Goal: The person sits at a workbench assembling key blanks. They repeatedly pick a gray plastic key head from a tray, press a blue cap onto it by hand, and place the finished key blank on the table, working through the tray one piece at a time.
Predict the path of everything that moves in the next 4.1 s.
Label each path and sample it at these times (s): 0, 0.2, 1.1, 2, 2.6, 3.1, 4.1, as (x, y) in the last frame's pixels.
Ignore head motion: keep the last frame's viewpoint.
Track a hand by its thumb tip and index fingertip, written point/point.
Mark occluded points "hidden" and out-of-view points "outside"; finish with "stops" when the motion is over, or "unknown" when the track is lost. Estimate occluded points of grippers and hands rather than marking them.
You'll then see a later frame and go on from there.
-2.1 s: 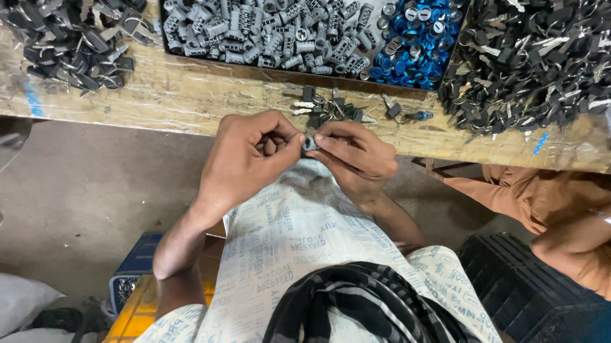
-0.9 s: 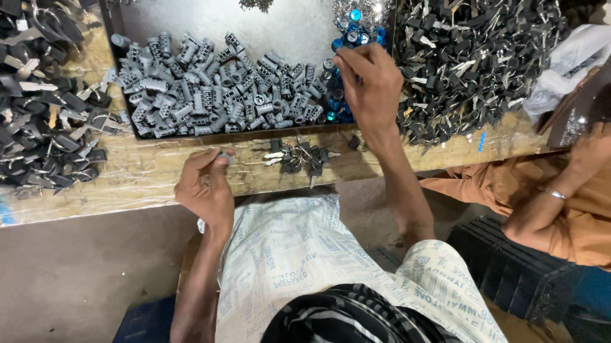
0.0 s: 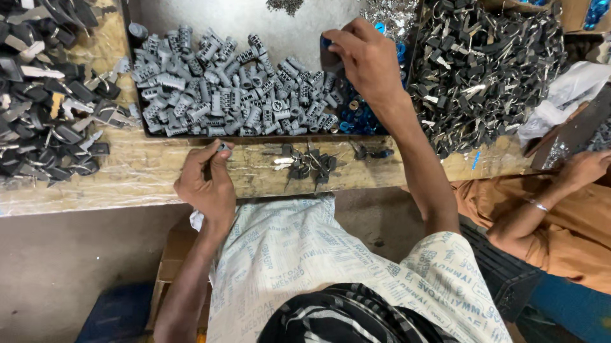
gray slotted lock cylinder: (222, 148) (247, 163) hidden (260, 170) (262, 162) (264, 156) (266, 159)
blue metal cap: (327, 42) (319, 70) (286, 190) (266, 168) (283, 166) (273, 155) (275, 156)
bunch of black-headed keys: (307, 163) (307, 163) (307, 163) (298, 174) (300, 175) (299, 166) (299, 166)
left hand: (220, 149)/(218, 144) (244, 162)/(247, 157) (287, 190)/(292, 182) (267, 170)/(265, 162) (266, 170)/(277, 156) (258, 170)/(269, 157) (286, 184)/(290, 179)
right hand: (336, 47)/(329, 36) (326, 94)/(326, 94) (291, 193)/(293, 189) (292, 176)/(298, 168) (291, 167)/(291, 160) outside (302, 188)/(299, 185)

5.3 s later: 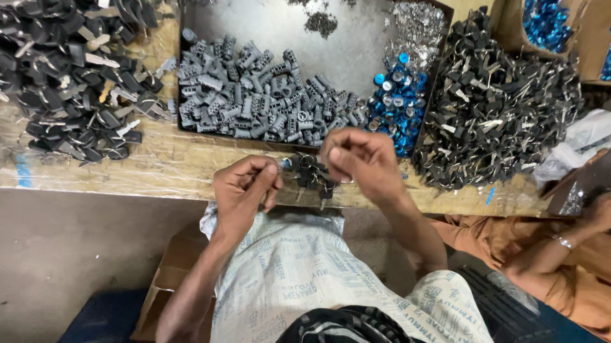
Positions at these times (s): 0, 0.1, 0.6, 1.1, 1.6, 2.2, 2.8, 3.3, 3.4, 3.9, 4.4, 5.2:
tiny metal shutter piece: hidden hidden (305, 189) (302, 191) hidden hidden hidden (291, 179) (298, 181) (297, 181) hidden hidden
left hand: (269, 170)/(276, 171) (283, 180)/(290, 180) (298, 190)/(298, 191) (298, 191)/(297, 195) (271, 171)/(274, 173) (241, 142)/(241, 142) (238, 134)/(240, 135) (281, 179)/(290, 180) (287, 180)/(295, 181) (291, 187)/(296, 182) (290, 178)/(295, 179) (286, 160)/(296, 167)
right hand: (333, 153)/(327, 156) (321, 178)/(316, 182) (315, 187)/(309, 189) (310, 190)/(306, 187) (318, 110)/(316, 105) outside outside (295, 187)/(302, 186) (301, 189)/(310, 187) (313, 193)/(310, 183) (321, 163)/(318, 161) (349, 100)/(352, 86)

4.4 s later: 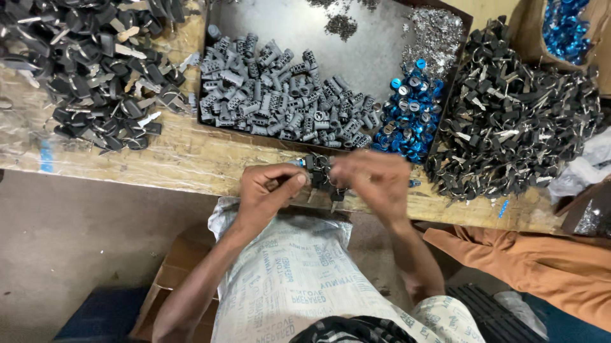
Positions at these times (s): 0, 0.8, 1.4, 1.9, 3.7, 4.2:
gray slotted lock cylinder: hidden (364, 103) (332, 180) (324, 185) (270, 164) (272, 162)
gray slotted lock cylinder: hidden (344, 75) (362, 43) (362, 43) hidden hidden
left hand: (301, 178)/(305, 179) (297, 159)/(307, 168) (320, 174)/(320, 185) (316, 181)/(310, 185) (268, 163)/(265, 159) (270, 160)/(267, 158)
right hand: (333, 163)/(330, 161) (363, 103)/(367, 89) (336, 186)/(338, 166) (329, 189)/(330, 173) (414, 75)/(420, 81) (386, 89)/(385, 82)

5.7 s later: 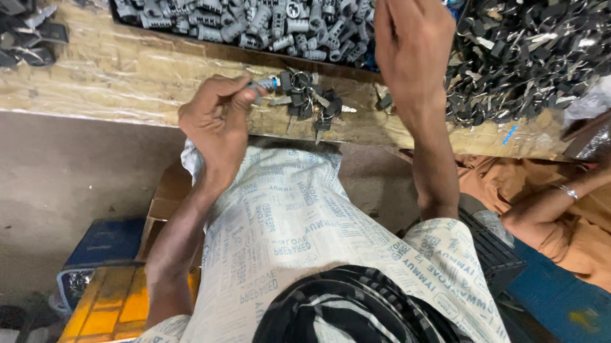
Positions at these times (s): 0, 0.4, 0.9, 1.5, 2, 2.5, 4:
gray slotted lock cylinder: (264, 85) (264, 85) (264, 85) (264, 85) (282, 105) (289, 130) hidden
blue metal cap: (275, 83) (275, 83) (275, 83) (275, 83) (290, 109) (294, 131) hidden
bunch of black-headed keys: (310, 98) (310, 98) (310, 98) (310, 98) (304, 109) (315, 122) (331, 125)
gray slotted lock cylinder: (252, 89) (304, 153) (268, 130) (219, 99) (239, 99) (275, 119) hidden
blue metal cap: hidden (314, 148) (303, 177) (229, 95) (249, 97) (283, 119) hidden
left hand: (252, 88)/(251, 83) (301, 155)/(299, 152) (299, 181)/(301, 163) (237, 102)/(230, 84) (255, 106)/(253, 101) (287, 125)/(288, 113) (276, 128)/(270, 109)
right hand: (388, 1)/outside (320, 149)/(326, 139) (292, 196)/(306, 171) (310, 83)/(316, 82) (310, 119)/(314, 109) (315, 133)/(333, 128) (329, 126)/(347, 105)

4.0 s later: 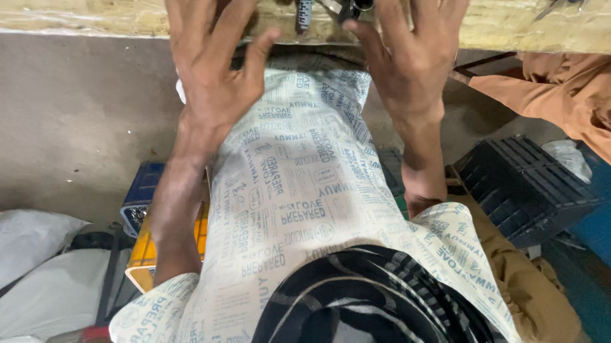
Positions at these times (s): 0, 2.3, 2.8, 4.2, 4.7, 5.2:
bunch of black-headed keys: (346, 8) outside stops
left hand: (274, 31)/outside outside outside outside stops

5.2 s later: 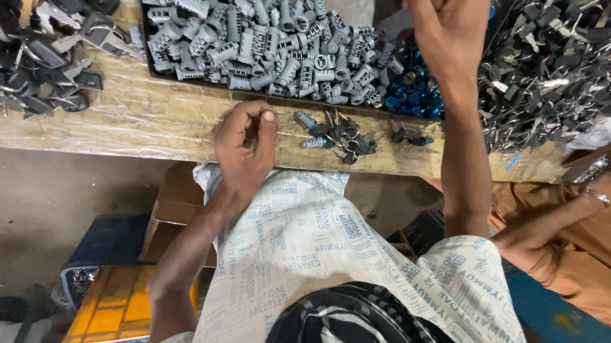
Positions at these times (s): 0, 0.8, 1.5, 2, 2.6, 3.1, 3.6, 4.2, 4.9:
tiny metal shutter piece: hidden (338, 165) hidden hidden hidden (311, 163) (327, 173) hidden hidden
left hand: (270, 113)/(273, 115) (329, 163)/(329, 169) (279, 114)/(281, 115) (283, 113)/(279, 109) (269, 119)/(278, 123) (300, 158)/(310, 155) (315, 170)/(326, 166) (307, 147)/(315, 146) (307, 142)/(315, 153)

